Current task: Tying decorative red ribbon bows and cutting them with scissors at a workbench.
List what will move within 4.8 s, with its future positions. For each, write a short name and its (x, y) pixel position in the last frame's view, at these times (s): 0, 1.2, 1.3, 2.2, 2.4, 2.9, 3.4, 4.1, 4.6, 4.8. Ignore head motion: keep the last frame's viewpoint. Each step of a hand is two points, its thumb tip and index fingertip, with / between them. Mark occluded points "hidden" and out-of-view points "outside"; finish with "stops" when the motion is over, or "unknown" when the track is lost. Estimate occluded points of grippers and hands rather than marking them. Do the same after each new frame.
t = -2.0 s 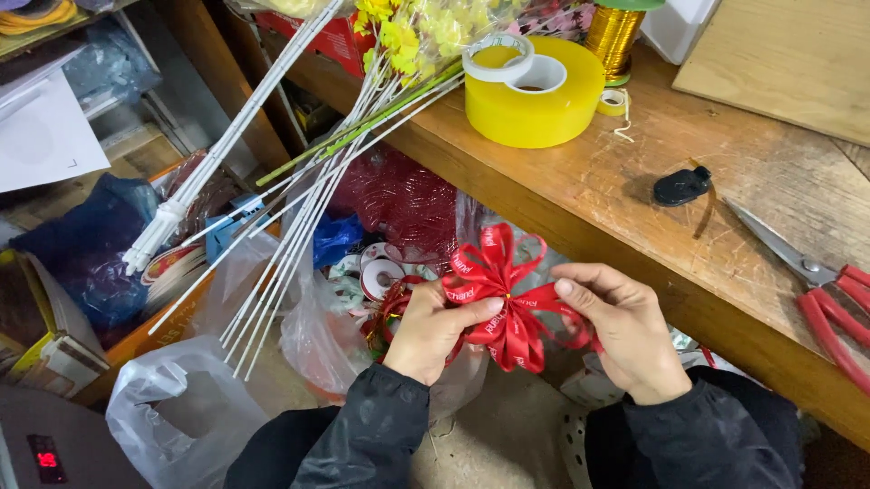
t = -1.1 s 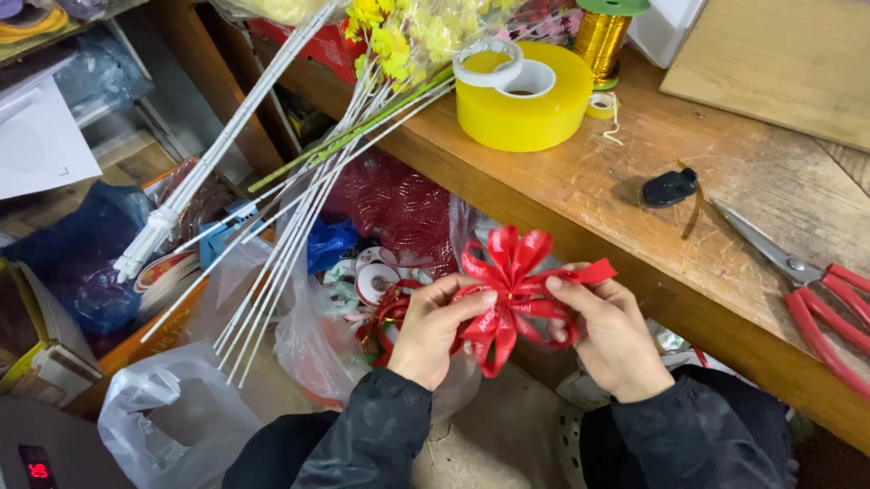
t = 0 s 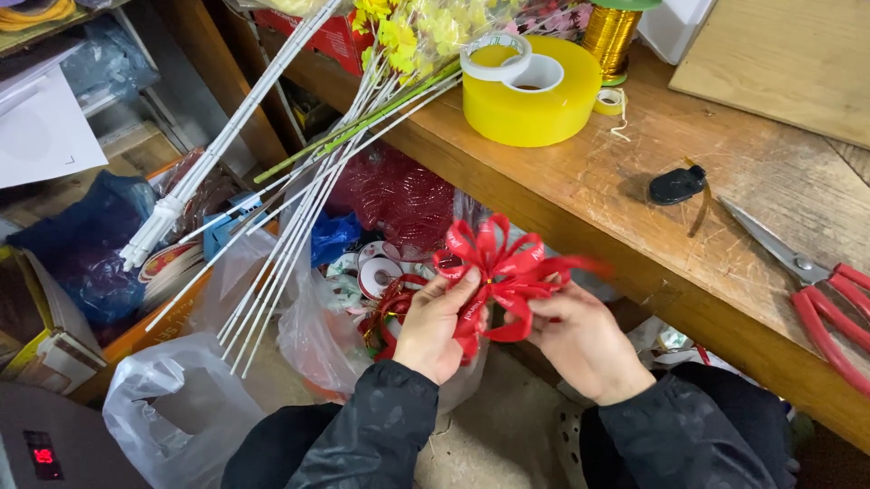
red ribbon bow: (492, 283) (515, 280) (519, 284) (492, 282) (492, 272) (495, 266) (504, 265) (524, 316) (527, 296) (525, 291)
left hand: (474, 272)/(479, 275) (501, 284)/(499, 277) (510, 301)/(501, 283) (495, 280)/(481, 266) (484, 275)/(473, 264) (476, 285)/(461, 263) (438, 252)/(467, 240) (516, 318)/(517, 319) (520, 305)/(506, 292) (522, 312)/(505, 292)
right hand: (530, 307)/(527, 288) (556, 270)/(545, 268) (562, 266)/(548, 263) (590, 248)/(558, 251) (594, 248)/(560, 249) (553, 273)/(542, 255) (558, 274)/(547, 271) (525, 305)/(520, 299) (534, 290)/(533, 296) (537, 282)/(534, 289)

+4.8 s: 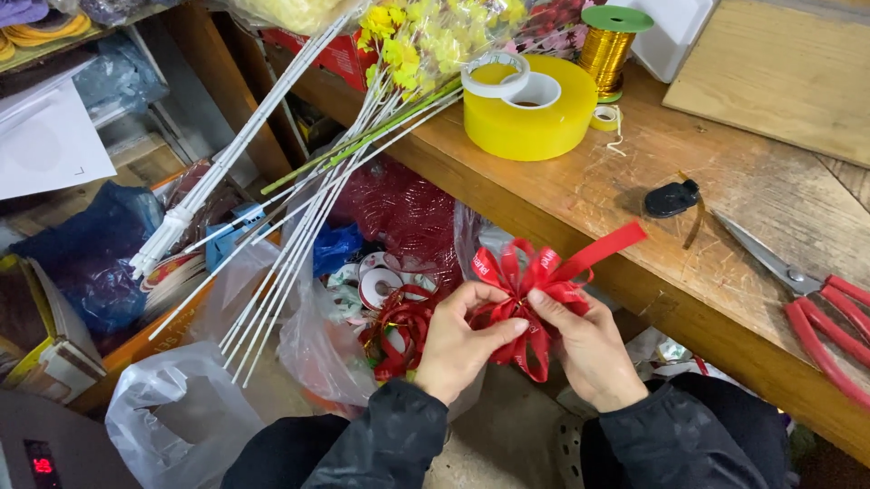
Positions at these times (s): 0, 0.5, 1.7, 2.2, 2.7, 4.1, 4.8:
red ribbon bow: (525, 302) (501, 287) (516, 305) (523, 300) (598, 275) (526, 268) (523, 259)
long red ribbon strip: (400, 323) (400, 323) (400, 323) (400, 323) (400, 323) (432, 333) (395, 324)
left hand: (522, 322)/(505, 302) (436, 264)/(474, 281) (447, 268)/(480, 269) (468, 280)/(479, 263) (465, 284)/(494, 277) (417, 284)/(426, 270) (474, 312)/(486, 293)
right hand: (536, 293)/(534, 299) (587, 265)/(548, 264) (602, 264)/(586, 262) (577, 281)/(568, 265) (661, 248)/(651, 237) (602, 274)/(592, 266) (607, 256)/(573, 243)

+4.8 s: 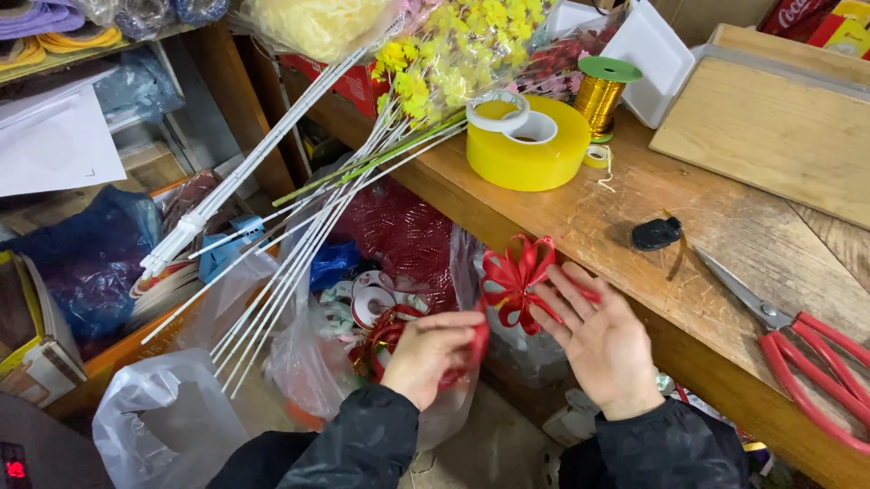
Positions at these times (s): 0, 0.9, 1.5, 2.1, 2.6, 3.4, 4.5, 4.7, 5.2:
red ribbon bow: (519, 283) (478, 330) (470, 326) (479, 338) (478, 332) (469, 303) (439, 280) (443, 280) (433, 284)
red-handled scissors: (780, 326) (780, 326) (780, 326) (780, 326) (780, 326) (780, 326) (808, 344) (707, 352) (511, 387)
left hand: (469, 332)/(481, 314) (481, 325)/(469, 307) (481, 322)/(483, 309) (485, 321)/(480, 311) (480, 322)/(471, 313) (488, 330)/(485, 293) (445, 309)/(432, 262) (453, 312)/(444, 263) (448, 320)/(447, 268)
right hand: (599, 283)/(566, 269) (509, 323)/(500, 294) (488, 338)/(491, 352) (490, 338)/(491, 352) (491, 336)/(489, 351) (501, 328)/(492, 343) (858, 381)/(817, 355) (711, 408)/(664, 376) (540, 430)/(493, 406)

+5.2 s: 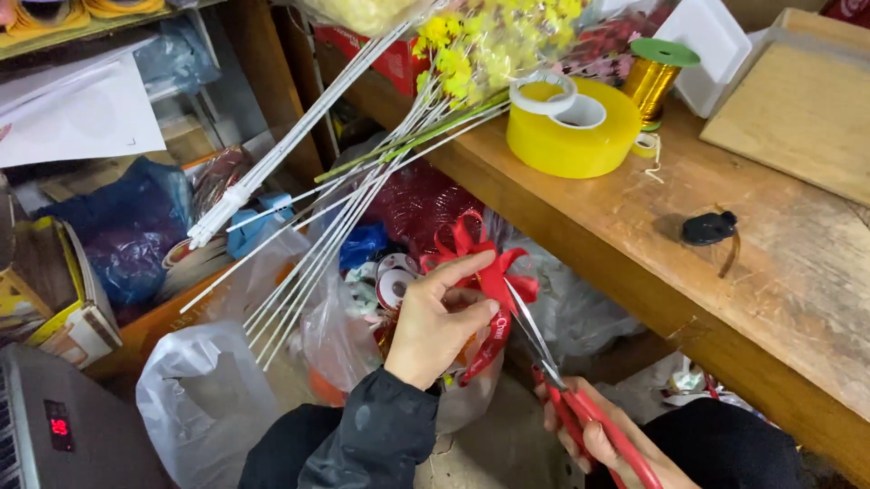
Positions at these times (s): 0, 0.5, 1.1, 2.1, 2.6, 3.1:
red ribbon bow: (478, 269) (497, 278) (497, 276) (503, 276) (564, 382) (579, 429)
red-handled scissors: (555, 378) (562, 385) (566, 388) (584, 391) (694, 430) (693, 435)
left hand: (493, 306)/(493, 253) (504, 315)/(507, 263) (509, 315)/(508, 262) (501, 322)/(517, 268) (518, 404)/(578, 369) (528, 440)/(602, 418)
right hand: (589, 424)/(532, 396) (594, 428)/(540, 403) (599, 427)/(546, 412) (629, 425)/(564, 420) (734, 445)/(700, 450) (724, 439)/(709, 461)

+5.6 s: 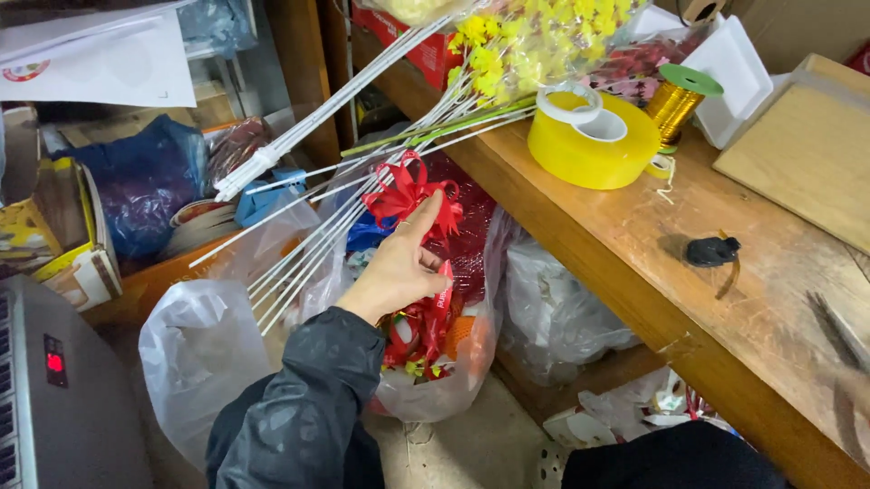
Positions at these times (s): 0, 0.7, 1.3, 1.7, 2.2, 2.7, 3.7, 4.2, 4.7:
red ribbon bow: (412, 201) (432, 205) (522, 248) (834, 201) (826, 231) stops
long red ribbon strip: (435, 312) (440, 311) (464, 316) (455, 310) (500, 273) (505, 282) (516, 302) (489, 279) (502, 282)
left hand: (440, 282)/(436, 193) (446, 295)/(439, 199) (473, 303)/(458, 205) (458, 280)/(433, 203) (481, 283)/(446, 202) (469, 258)/(467, 231) (493, 272)/(494, 285) (466, 274)/(475, 263) (482, 276)/(498, 262)

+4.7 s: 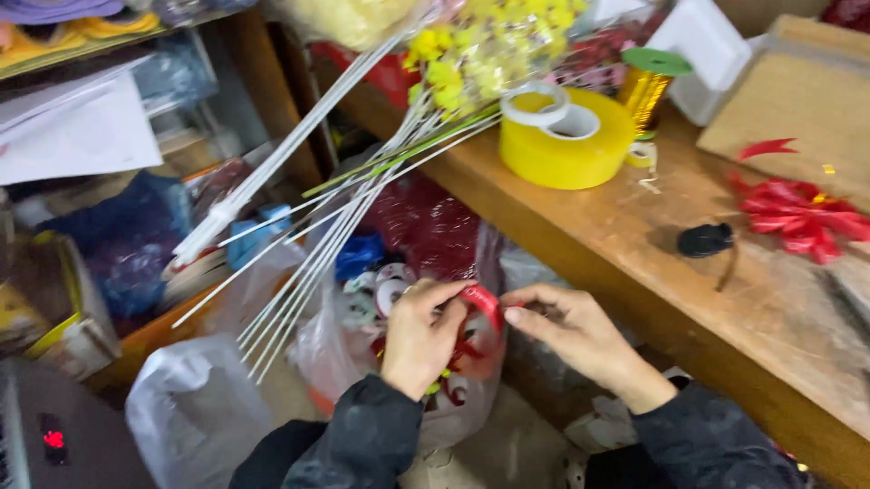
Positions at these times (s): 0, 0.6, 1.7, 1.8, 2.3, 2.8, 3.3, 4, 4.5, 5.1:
long red ribbon strip: (483, 304) (520, 311) (510, 323) (517, 324) (491, 311) (477, 314) (488, 307) (493, 305) (472, 287) (496, 299)
left hand: (461, 300)/(477, 284) (462, 300)/(464, 291) (452, 281)/(432, 254) (481, 296)/(473, 274) (485, 320)/(497, 310) (485, 310)/(492, 299) (490, 317)/(496, 308) (491, 309)/(492, 307) (478, 291)/(471, 293) (497, 303)/(490, 305)
right hand: (508, 312)/(499, 302) (549, 286)/(537, 253) (512, 278)/(500, 267) (510, 281)/(498, 268) (530, 294)/(528, 257) (494, 303)/(485, 274) (516, 289)/(503, 284) (516, 277)/(504, 281) (492, 307)/(482, 297) (501, 292)/(504, 305)

